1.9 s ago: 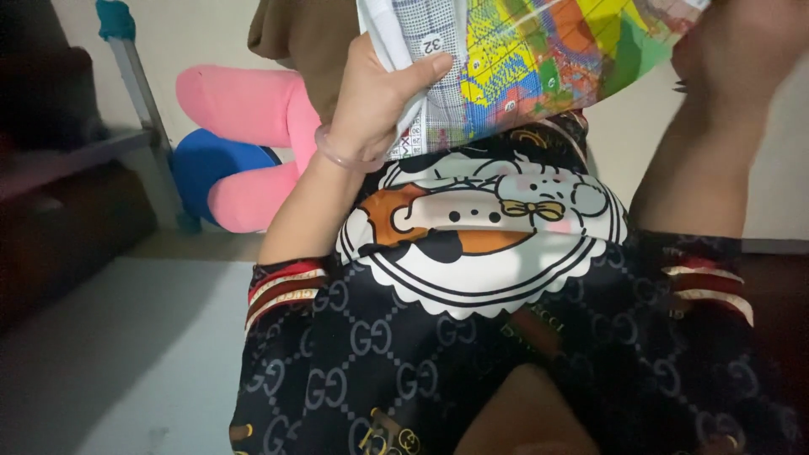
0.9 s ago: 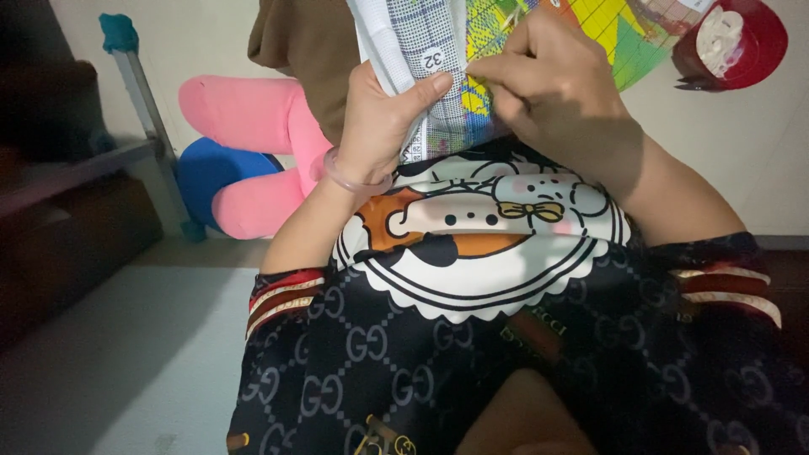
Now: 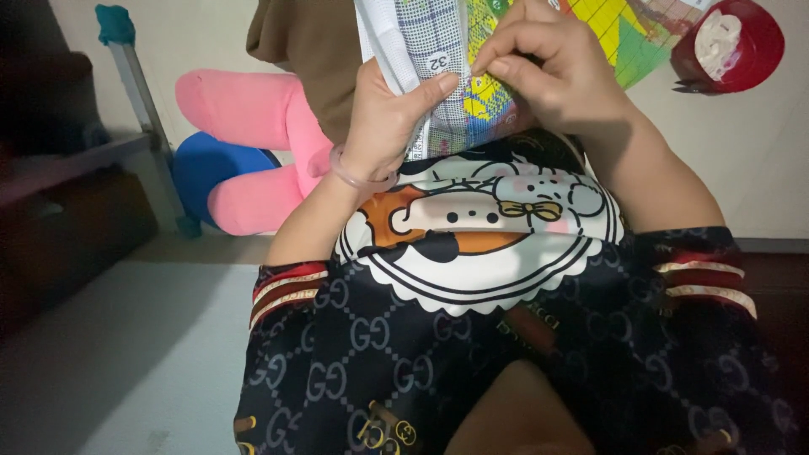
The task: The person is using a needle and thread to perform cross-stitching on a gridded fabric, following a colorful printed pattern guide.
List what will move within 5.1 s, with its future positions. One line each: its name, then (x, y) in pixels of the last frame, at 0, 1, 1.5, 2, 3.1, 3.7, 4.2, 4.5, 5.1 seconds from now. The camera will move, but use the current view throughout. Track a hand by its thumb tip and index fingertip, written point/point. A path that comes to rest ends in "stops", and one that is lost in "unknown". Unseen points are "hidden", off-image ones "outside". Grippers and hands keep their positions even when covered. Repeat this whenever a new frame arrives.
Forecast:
needle with white thread: (470, 76) (502, 114) (488, 97) (471, 80) (469, 81) (468, 85) (451, 91) (479, 92) (511, 73)
left hand: (455, 80)/(449, 54) (458, 81)/(449, 52) (457, 84)/(448, 73) (457, 85)/(452, 64) (457, 86)/(449, 54) (458, 88)/(451, 52) (458, 88)/(448, 77) (464, 91)/(455, 75) (451, 89)/(443, 64)
right hand: (492, 60)/(478, 66) (591, 75)/(527, 86) (505, 99)/(497, 100) (489, 81)/(480, 70) (490, 68)/(477, 71) (484, 69)/(476, 72) (473, 76)/(464, 84) (499, 86)/(497, 95) (539, 54)/(524, 64)

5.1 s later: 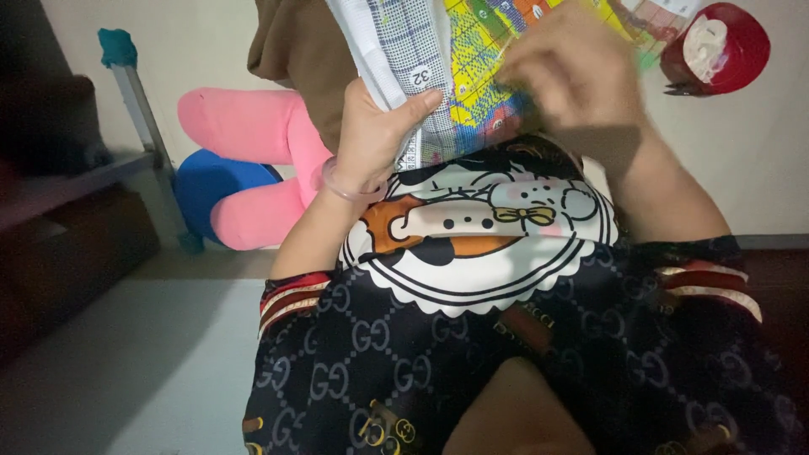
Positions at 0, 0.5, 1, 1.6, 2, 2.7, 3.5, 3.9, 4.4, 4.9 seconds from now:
needle with white thread: (497, 78) (453, 95) (459, 96) (459, 101) (457, 101) (457, 102) (473, 91) (535, 187) (460, 96) (458, 97)
right hand: (522, 60)/(509, 70) (471, 94)/(461, 89) (472, 90)/(470, 90) (476, 83)/(464, 88) (475, 85)/(463, 89) (474, 86)/(463, 89) (519, 63)/(509, 69) (645, 206)/(588, 197) (478, 100)/(471, 93) (478, 96)/(466, 96)

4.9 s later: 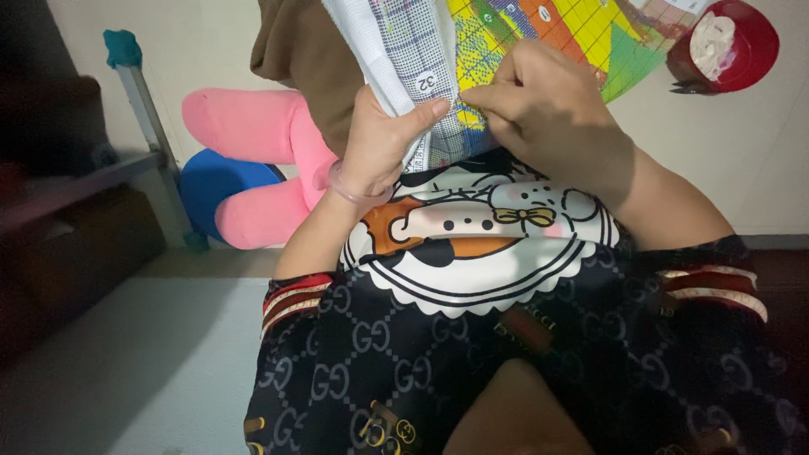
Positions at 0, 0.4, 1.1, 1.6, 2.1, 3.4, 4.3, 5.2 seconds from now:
colorful printed cross-stitch fabric: (503, 68) (504, 72) (505, 73) (506, 69) (466, 88) (489, 50) (496, 53) (496, 58)
needle with white thread: (459, 99) (459, 102) (460, 106) (449, 103) (434, 155) (496, 253) (444, 80) (448, 91)
left hand: (448, 105)/(438, 71) (450, 107)/(440, 74) (450, 108)/(442, 73) (450, 108)/(443, 77) (433, 154)/(419, 118) (432, 89)/(424, 69) (433, 86)/(422, 56) (435, 92)/(429, 59)
right hand: (479, 97)/(467, 97) (472, 95)/(468, 92) (477, 90)/(466, 93) (459, 97)/(456, 98) (441, 160)/(441, 158) (555, 297)/(504, 288) (471, 79)/(456, 79) (468, 74)/(455, 80)

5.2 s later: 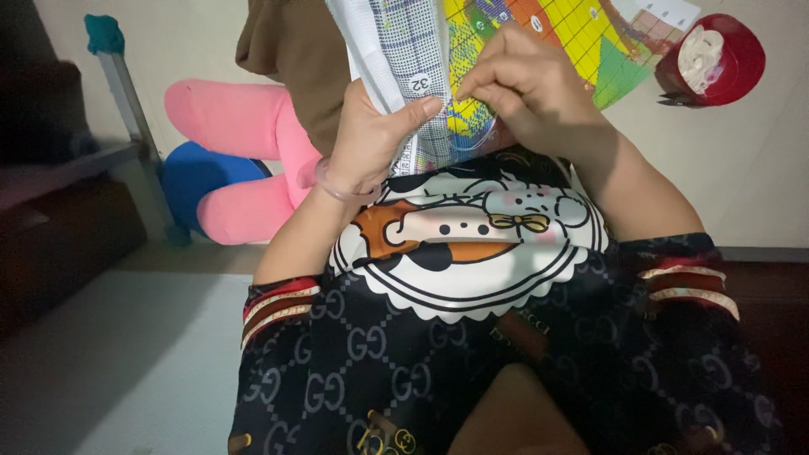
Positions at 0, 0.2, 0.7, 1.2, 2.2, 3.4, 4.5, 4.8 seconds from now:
needle with white thread: (453, 101) (454, 101) (436, 108) (560, 179) (452, 97) (455, 103) (471, 95) (452, 97)
right hand: (473, 86)/(460, 91) (474, 84)/(460, 92) (459, 90)/(453, 103) (660, 204)/(606, 194) (480, 95)/(461, 91) (469, 88)/(462, 93) (480, 90)/(478, 89) (480, 95)/(462, 92)

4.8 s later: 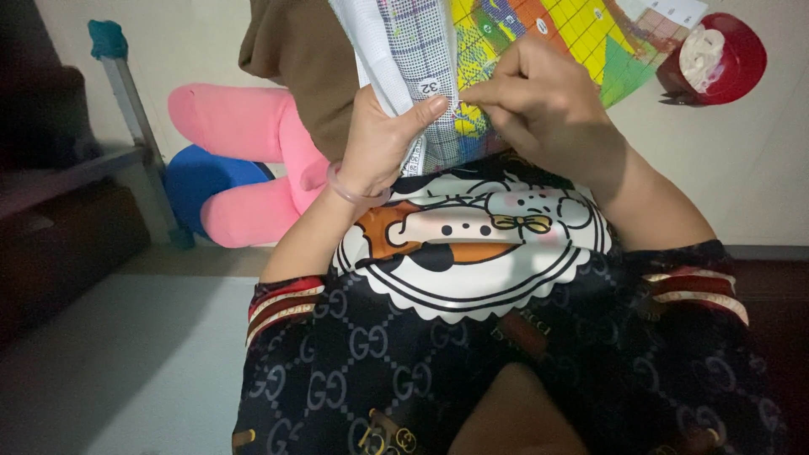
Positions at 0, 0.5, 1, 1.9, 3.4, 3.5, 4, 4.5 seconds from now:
needle with white thread: (456, 99) (459, 101) (459, 105) (502, 87) (462, 98) (462, 100) (460, 103) (438, 103)
right hand: (484, 96)/(467, 94) (478, 96)/(469, 90) (477, 92)/(465, 94) (551, 73)/(541, 70) (474, 90)/(473, 91) (478, 89)/(471, 88) (480, 87)/(467, 92) (461, 98)/(451, 97)

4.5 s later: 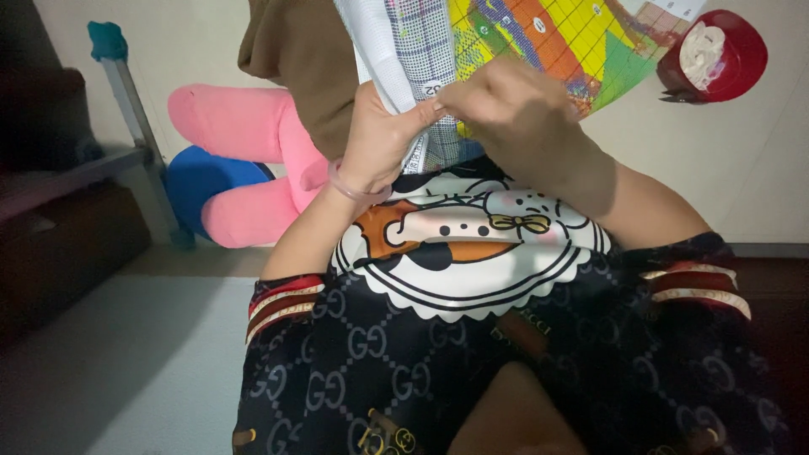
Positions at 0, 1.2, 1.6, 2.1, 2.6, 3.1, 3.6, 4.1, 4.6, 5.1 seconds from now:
needle with white thread: (437, 102) (456, 99) (458, 101) (462, 100) (460, 103) (438, 112) (523, 174) (459, 99) (462, 103) (462, 106)
left hand: (445, 102)/(440, 88) (444, 101)/(442, 77) (445, 101)/(443, 79) (448, 101)/(444, 71) (449, 104)/(445, 71) (443, 105)/(438, 86) (443, 99)/(436, 88) (444, 98)/(440, 84) (447, 106)/(443, 77) (449, 106)/(445, 73)
right hand: (461, 98)/(450, 97) (484, 96)/(465, 93) (485, 96)/(467, 94) (480, 86)/(468, 89) (476, 90)/(467, 92) (460, 99)/(457, 118) (542, 135)/(528, 164) (484, 93)/(467, 93) (476, 99)/(471, 95) (479, 92)/(466, 97)

